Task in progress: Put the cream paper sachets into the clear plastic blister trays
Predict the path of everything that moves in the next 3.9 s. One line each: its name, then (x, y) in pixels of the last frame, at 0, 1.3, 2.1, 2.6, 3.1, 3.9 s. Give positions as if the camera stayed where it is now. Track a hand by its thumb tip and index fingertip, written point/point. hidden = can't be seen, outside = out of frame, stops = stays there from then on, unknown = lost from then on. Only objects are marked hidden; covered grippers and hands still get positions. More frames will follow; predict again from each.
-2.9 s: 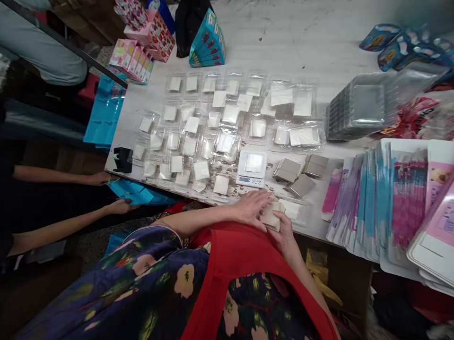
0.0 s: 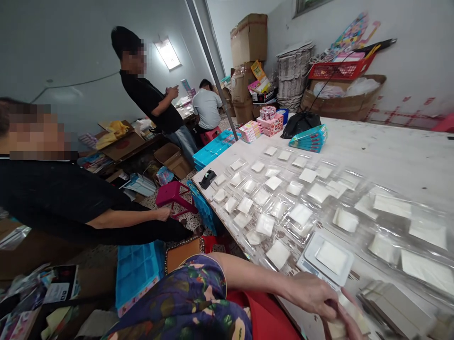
stack of cream paper sachets: (342, 319) (355, 320) outside outside (359, 335) (357, 339)
single thin cream paper sachet: hidden hidden (333, 255) (345, 270) (338, 302) (331, 303)
left hand: (338, 320)/(334, 311) (339, 292)/(334, 290) (330, 250)/(332, 250) (343, 269)/(339, 264) (344, 295)/(331, 285) (337, 296)/(324, 287)

